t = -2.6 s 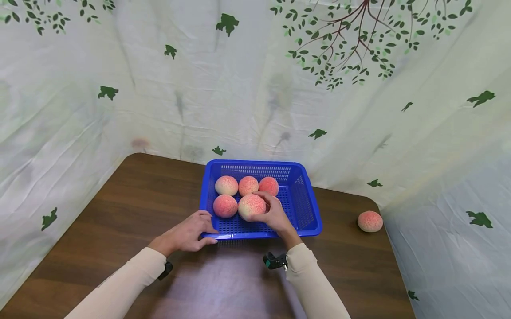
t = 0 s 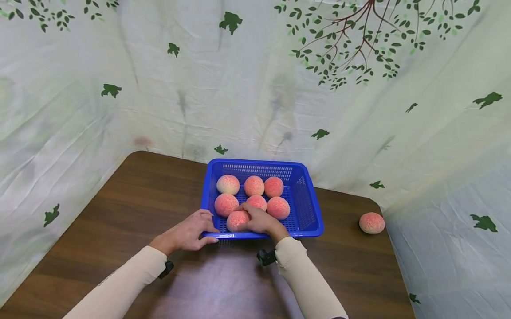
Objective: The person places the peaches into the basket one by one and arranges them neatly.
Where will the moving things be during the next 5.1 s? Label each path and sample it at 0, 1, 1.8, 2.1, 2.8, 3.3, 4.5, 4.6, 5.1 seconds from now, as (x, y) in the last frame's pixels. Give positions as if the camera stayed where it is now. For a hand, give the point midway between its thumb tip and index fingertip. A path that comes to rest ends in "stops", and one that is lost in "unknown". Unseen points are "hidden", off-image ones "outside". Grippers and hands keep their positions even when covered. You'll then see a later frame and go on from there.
right hand: (227, 219) (238, 216) (281, 202) (302, 197) (349, 197) (366, 203) (361, 219) (361, 219) (358, 215)

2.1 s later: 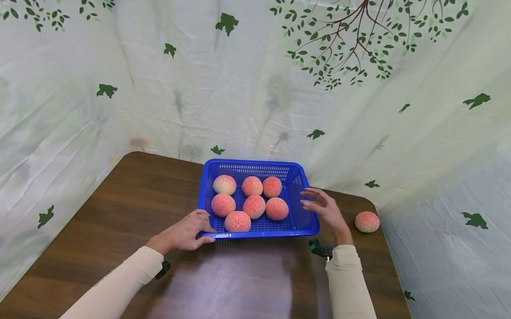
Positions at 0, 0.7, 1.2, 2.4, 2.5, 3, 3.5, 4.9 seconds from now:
pink and cream peach: (366, 222) (366, 222) (366, 222) (364, 223) (364, 223) (359, 220) (349, 212) (305, 209)
right hand: (298, 196) (345, 196) (361, 202) (356, 218) (356, 218) (354, 214) (344, 204) (296, 202)

